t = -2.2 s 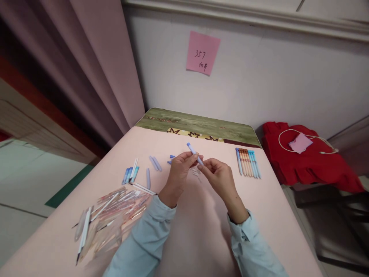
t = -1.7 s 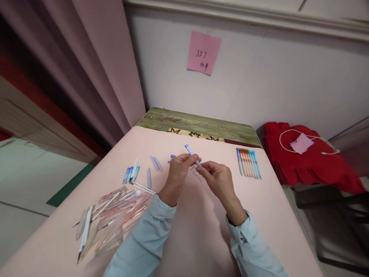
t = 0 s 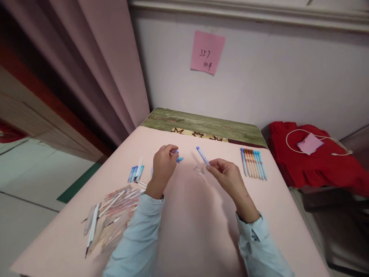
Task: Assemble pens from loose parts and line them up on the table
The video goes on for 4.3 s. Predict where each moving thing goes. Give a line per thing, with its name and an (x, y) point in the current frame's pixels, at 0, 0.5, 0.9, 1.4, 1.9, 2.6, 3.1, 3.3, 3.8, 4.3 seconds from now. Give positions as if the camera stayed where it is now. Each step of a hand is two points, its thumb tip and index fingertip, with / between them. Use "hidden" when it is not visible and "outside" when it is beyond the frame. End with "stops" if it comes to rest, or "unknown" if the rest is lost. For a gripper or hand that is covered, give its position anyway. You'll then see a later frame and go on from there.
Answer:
lavender pen with blue top: (204, 157) (196, 159) (196, 159) (197, 161) (195, 162) (233, 150) (239, 153) (241, 153) (241, 154) (240, 157)
small blue pen clicker: (175, 152) (184, 146) (186, 147) (188, 150) (188, 148) (233, 139) (239, 146) (240, 147) stops
left hand: (179, 155)/(180, 151) (186, 148)/(183, 145) (187, 149)/(184, 146) (191, 151)/(187, 149) (192, 150)/(186, 148) (190, 148)/(186, 148) (190, 147)/(187, 147) (190, 147)/(187, 147) (190, 147)/(186, 147) (200, 158)/(198, 157)
right hand: (208, 167)/(208, 169) (203, 171)/(203, 171) (204, 171)/(203, 171) (203, 171)/(202, 172) (199, 173)/(197, 170) (235, 161)/(234, 161) (244, 164)/(241, 162) (244, 163)/(242, 162) (244, 162)/(243, 162) (228, 164)/(230, 166)

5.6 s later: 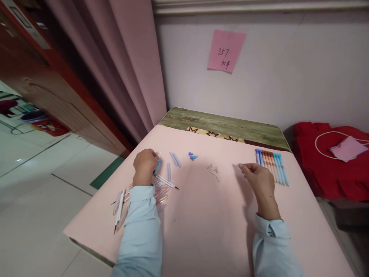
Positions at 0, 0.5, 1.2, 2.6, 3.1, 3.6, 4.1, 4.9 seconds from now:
lavender lower pen barrel: (169, 172) (169, 172) (173, 163) (239, 156) (232, 158) (228, 160) (174, 182) (200, 179)
white ink refill: (167, 182) (167, 182) (167, 182) (167, 182) (167, 182) (167, 182) (167, 182) (192, 172)
periwinkle upper pen barrel: (152, 166) (152, 166) (152, 166) (152, 166) hidden hidden hidden (178, 168)
bunch of light blue pen parts: (157, 167) (157, 167) (157, 167) (157, 167) (160, 167) (162, 167) (158, 166) (185, 166)
left hand: (158, 159)/(158, 159) (174, 165)/(167, 165) (175, 155)/(169, 159) (182, 160)/(183, 160) (164, 158)/(160, 157) (164, 157)/(162, 158) (159, 160)/(154, 161) (175, 158)/(174, 161)
right hand: (241, 165)/(242, 169) (240, 164)/(242, 169) (236, 162)/(236, 166) (237, 161)/(236, 161) (231, 162)/(231, 162) (224, 165)/(225, 165) (176, 187)/(178, 183) (201, 182)/(203, 185)

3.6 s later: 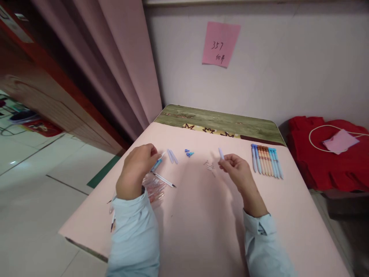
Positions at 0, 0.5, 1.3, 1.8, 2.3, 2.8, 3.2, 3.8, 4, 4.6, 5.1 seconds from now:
lavender lower pen barrel: (222, 156) (170, 179) (196, 176) (213, 163) (219, 158) (210, 158) (210, 158) (228, 155) (238, 154) (232, 157) (228, 158)
white ink refill: (165, 180) (160, 180) (186, 169) (205, 158) (211, 149) (198, 138) (200, 138) (236, 142) (248, 139) (243, 142) (239, 143)
bunch of light blue pen parts: (156, 165) (153, 164) (180, 163) (183, 159) stops
left hand: (159, 155)/(157, 156) (154, 158)/(150, 159) (170, 155)/(169, 159) (169, 153)/(170, 154) (211, 149)/(208, 153) (197, 138)/(196, 141) (199, 139)/(198, 142) (208, 145)/(206, 145) (206, 155)/(206, 156) (205, 163)/(208, 164) (208, 167)/(210, 170)
right hand: (219, 161)/(220, 161) (172, 185)/(174, 180) (197, 178)/(199, 181) (206, 165)/(210, 172) (210, 158)/(210, 164) (212, 158)/(208, 164) (212, 158)/(207, 164) (227, 153)/(224, 152) (238, 151)/(234, 151) (232, 152)/(230, 154) (228, 153)/(226, 155)

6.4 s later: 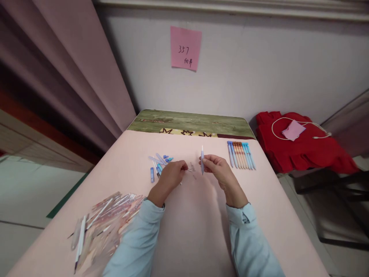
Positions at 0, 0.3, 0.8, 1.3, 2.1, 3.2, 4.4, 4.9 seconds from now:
lavender lower pen barrel: (202, 163) (204, 163) (205, 162) (205, 163) hidden (196, 169) stops
white ink refill: (202, 148) (202, 148) (202, 148) (202, 157) hidden (202, 160) stops
left hand: (182, 170)/(188, 171) (185, 173)/(190, 172) (185, 169)/(189, 169) (187, 174)/(191, 175) (186, 173)/(190, 172) (143, 172)/(142, 173) (152, 180)/(152, 171) (146, 175)/(148, 172)
right hand: (201, 159)/(201, 162) (201, 159)/(200, 162) (202, 159)/(199, 160) (209, 164)/(208, 165) (199, 164)/(199, 166) (222, 163)/(221, 165) (215, 166)/(216, 169) (191, 172)/(190, 173)

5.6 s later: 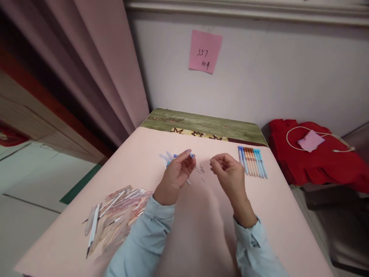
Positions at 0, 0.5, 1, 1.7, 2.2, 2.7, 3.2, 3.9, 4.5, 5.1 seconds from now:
periwinkle upper pen barrel: (189, 156) (198, 157) (201, 159) (180, 148) (176, 147) (199, 159) (201, 160) (201, 161) (166, 144) (157, 144)
left hand: (191, 152)/(189, 151) (201, 158)/(197, 154) (202, 159)/(200, 158) (178, 149)/(178, 148) (174, 147)/(173, 146) (198, 158)/(198, 159) (202, 160)/(201, 160) (203, 160)/(201, 161) (164, 144)/(164, 144) (156, 143)/(156, 143)
right hand: (211, 161)/(211, 163) (211, 164)/(209, 164) (212, 163)/(208, 163) (213, 168)/(211, 170) (211, 178)/(209, 180) (213, 163)/(212, 162) (212, 165)/(210, 165) (207, 161)/(209, 165) (206, 168)/(203, 169) (198, 168)/(197, 170)

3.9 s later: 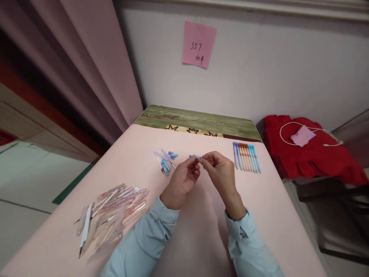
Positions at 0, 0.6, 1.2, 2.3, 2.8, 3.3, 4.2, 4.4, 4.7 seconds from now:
lavender lower pen barrel: (213, 165) (213, 165) (213, 165) (213, 165) (213, 165) (213, 165) (213, 165) (214, 163) (206, 157)
white ink refill: (208, 157) (208, 157) (208, 157) (208, 157) (208, 157) (208, 157) (208, 157) (210, 157) (200, 150)
periwinkle upper pen barrel: (195, 158) (159, 141) (150, 141) (193, 154) (184, 148) (196, 155) (184, 148) (180, 148) (182, 151)
left hand: (197, 157)/(195, 158) (157, 142)/(157, 141) (149, 141)/(148, 141) (192, 154)/(193, 153) (183, 149)/(183, 149) (196, 156)/(196, 156) (183, 149)/(183, 149) (178, 148)/(178, 148) (181, 150)/(181, 151)
right hand: (200, 158)/(202, 162) (201, 165)/(198, 166) (193, 165)/(192, 167) (208, 150)/(210, 150) (215, 150)/(217, 150) (204, 156)/(204, 158) (222, 155)/(223, 157) (215, 165)/(219, 167) (210, 161)/(210, 162)

